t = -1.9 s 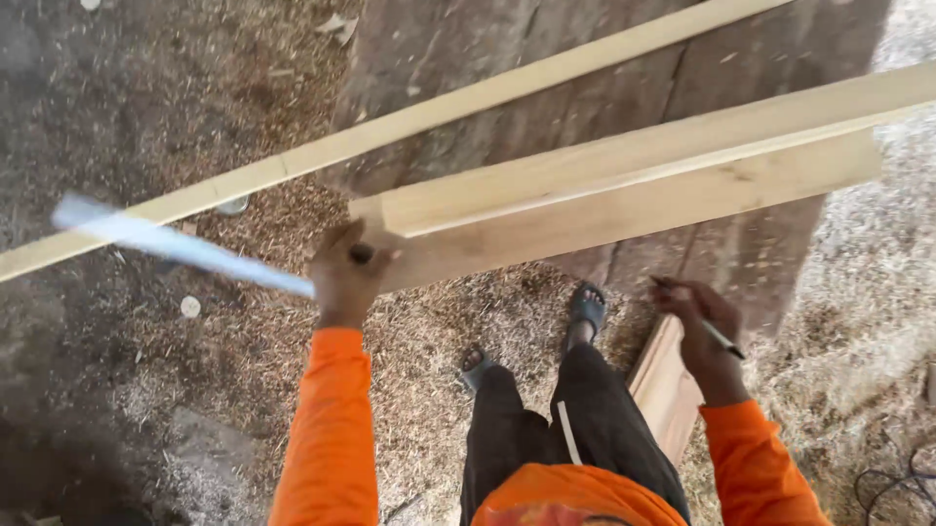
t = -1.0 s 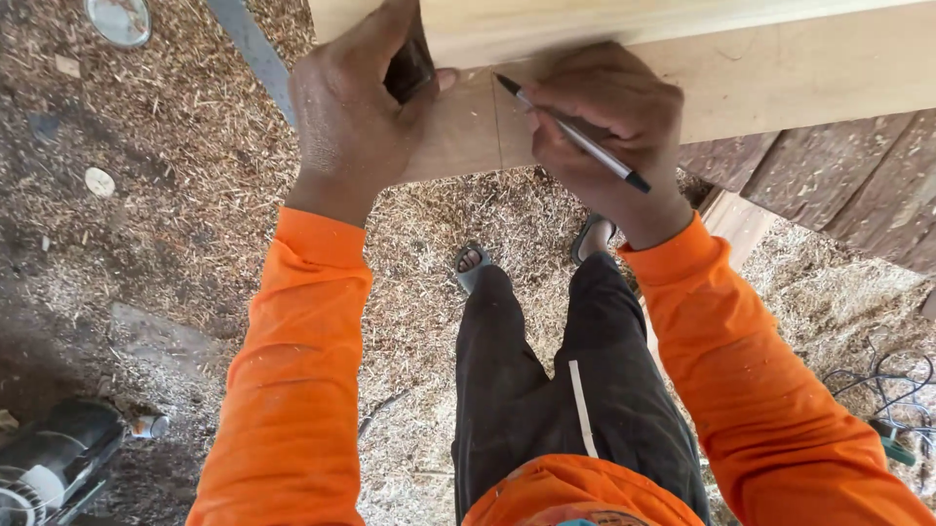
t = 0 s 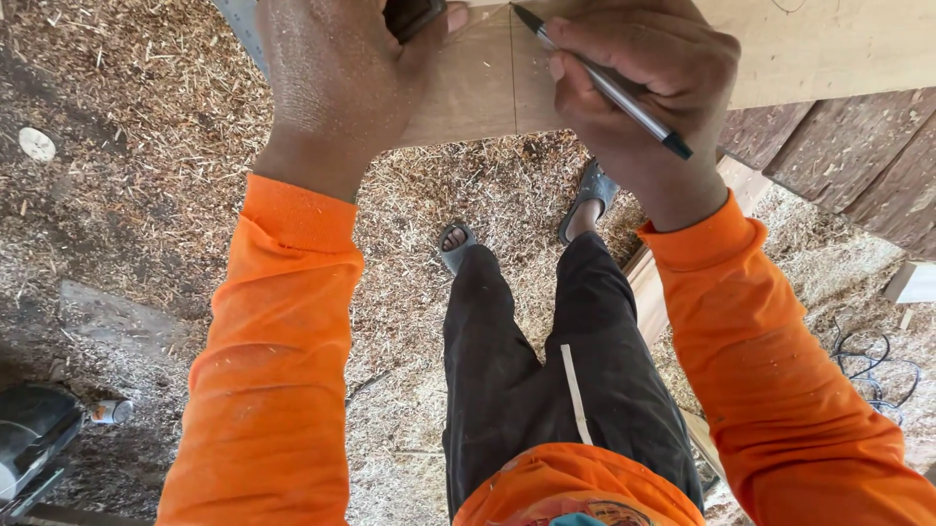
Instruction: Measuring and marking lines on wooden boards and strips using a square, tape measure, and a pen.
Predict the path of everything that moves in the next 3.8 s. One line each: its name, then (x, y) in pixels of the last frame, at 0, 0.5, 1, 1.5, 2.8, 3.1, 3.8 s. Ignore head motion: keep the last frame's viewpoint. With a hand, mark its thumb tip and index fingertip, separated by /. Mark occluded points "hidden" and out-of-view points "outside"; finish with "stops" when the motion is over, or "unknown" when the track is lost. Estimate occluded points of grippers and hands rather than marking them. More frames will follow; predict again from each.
metal try square with black handle: (243, 26) (234, 42) (236, 14) (237, 17) (254, 53) (319, 78) (568, 173)
silver and black pen: (603, 82) (671, 105) (678, 92) (680, 97) (584, 107) (593, 116) (873, 348)
wide pale wooden board: (519, 6) (537, 16) (520, 17) hidden hidden hidden (877, 95)
left hand: (457, 23)/outside (443, 42)/(398, 6) (432, 48)/(399, 14) (432, 46)/(391, 20) (446, 54)/(409, 32) unknown
right hand: (560, 44)/(558, 37) (629, 62)/(636, 59) (649, 67)/(643, 52) (637, 64)/(639, 45) (555, 92)/(549, 70) (561, 100)/(558, 86) (835, 306)/(835, 294)

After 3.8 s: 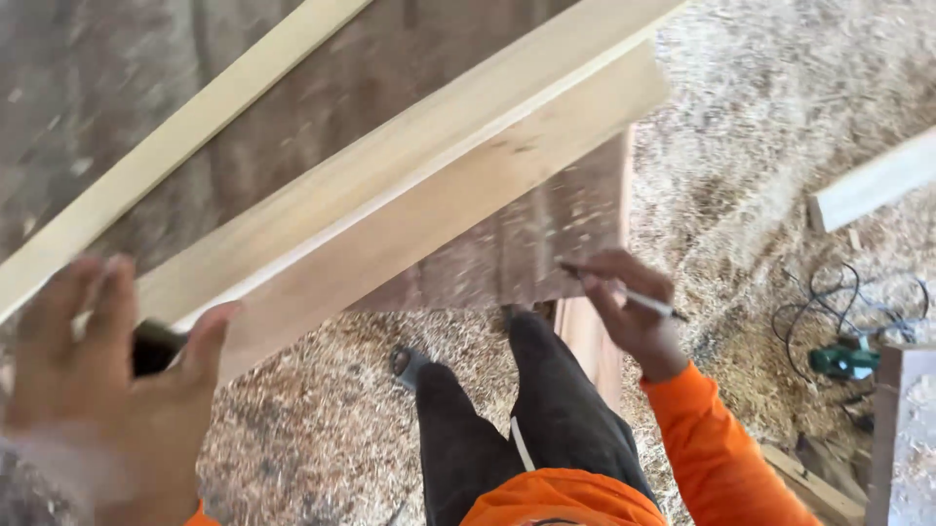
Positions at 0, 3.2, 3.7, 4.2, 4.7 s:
metal try square with black handle: (149, 351) hidden hidden (191, 227) outside
silver and black pen: (629, 294) (686, 51) (687, 53) (787, 29) (601, 47)
wide pale wooden board: (409, 172) hidden hidden (371, 124) (335, 227)
right hand: (584, 275)/(581, 266) (648, 46)/(656, 40) (645, 46)/(656, 41) (740, 0)/outside (553, 15)/outside

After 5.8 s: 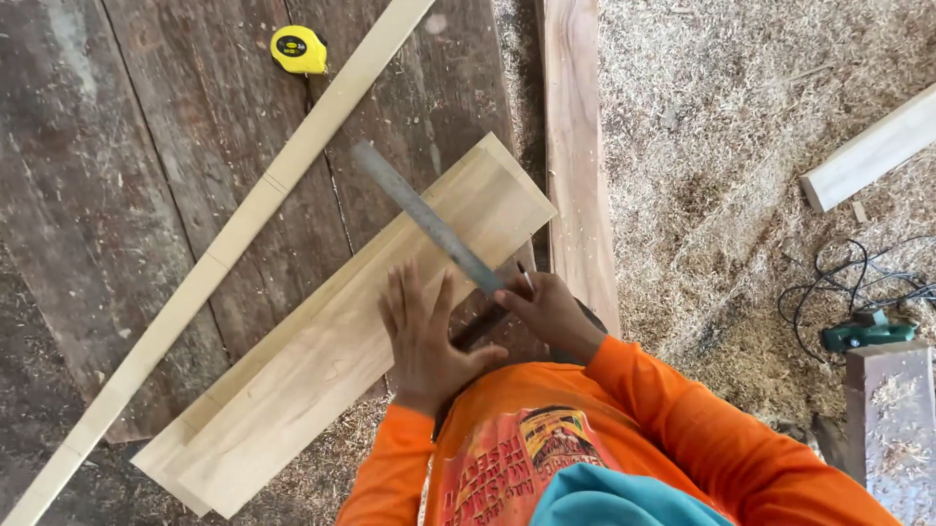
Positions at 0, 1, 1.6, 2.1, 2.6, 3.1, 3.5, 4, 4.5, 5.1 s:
metal try square with black handle: (443, 237) (449, 215) (447, 216) (436, 209) (440, 208) (468, 185) (467, 184) (462, 181) (464, 175) (382, 291)
silver and black pen: (526, 278) (540, 271) (512, 244) (480, 214) (564, 301) (629, 276) (633, 251) (506, 180) (596, 254) (588, 190)
left hand: (503, 349)/(446, 271) (513, 294)/(472, 233) (508, 297)/(471, 235) (494, 307)/(470, 240) (501, 307)/(470, 240) (531, 275)/(495, 205) (528, 272)/(494, 205) (526, 275)/(494, 205) (531, 273)/(495, 205) (408, 368)/(408, 369)
right hand: (501, 297)/(508, 303) (510, 288)/(505, 287) (537, 265)/(540, 282) (471, 220)/(462, 199) (554, 302)/(545, 294) (609, 270)/(599, 263) (610, 249)/(602, 234) (498, 186)/(484, 164) (581, 262)/(571, 255) (565, 200)/(551, 186)

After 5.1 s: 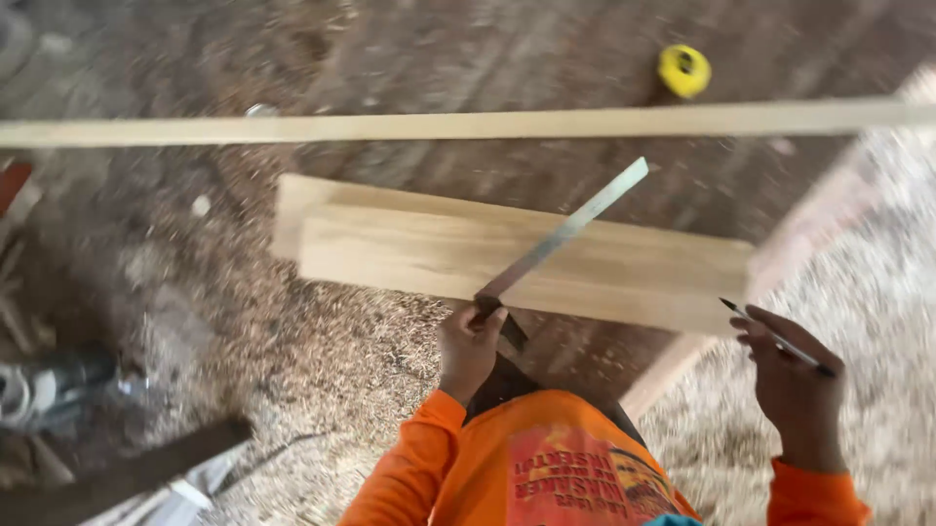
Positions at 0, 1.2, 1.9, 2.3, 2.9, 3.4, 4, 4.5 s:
metal try square with black handle: (544, 248) (334, 272) (337, 273) (338, 272) (331, 287) (299, 265) (295, 267) (303, 283)
silver and black pen: (775, 338) (282, 317) (287, 323) (276, 327) (238, 267) (248, 315) (239, 334) (228, 213)
left hand: (500, 312)/(494, 313) (358, 358)/(365, 352) (358, 360)/(365, 357) (360, 359)/(366, 359) (350, 358)/(357, 356) (324, 353)/(333, 347) stops
right hand: (752, 328)/(746, 310) (274, 334)/(289, 332) (278, 345)/(296, 341) (269, 348)/(285, 340) (232, 286)/(248, 279) (239, 332)/(254, 330) (231, 356)/(250, 348) (220, 232)/(244, 223)

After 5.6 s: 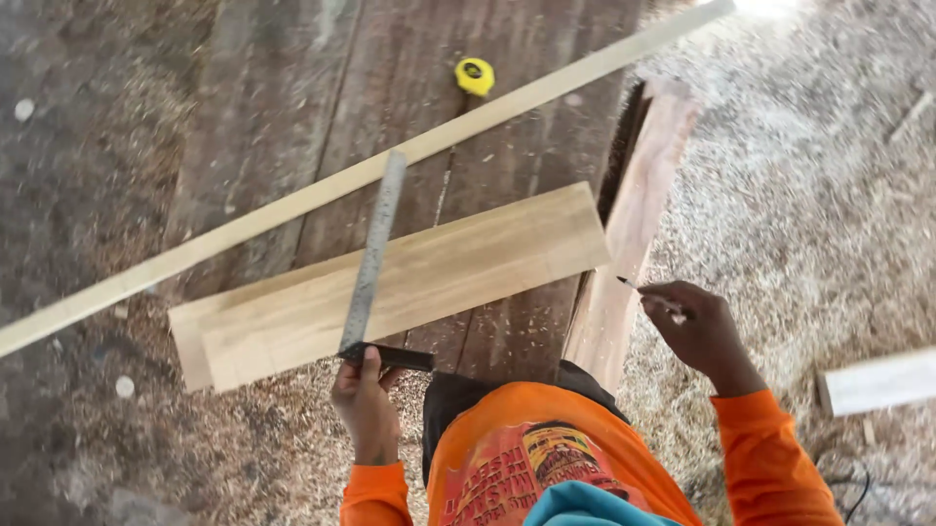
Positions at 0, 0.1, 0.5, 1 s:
metal try square with black handle: (369, 273) (360, 259) (299, 200) (268, 166)
silver and black pen: (654, 297) (651, 327) hidden hidden
left hand: (371, 351)/(375, 349) (362, 340)/(366, 338) (298, 275)/(303, 275) (256, 224)/(261, 224)
right hand: (647, 304)/(644, 293) (657, 341)/(650, 333) (585, 424)/(578, 417) (527, 422)/(527, 413)

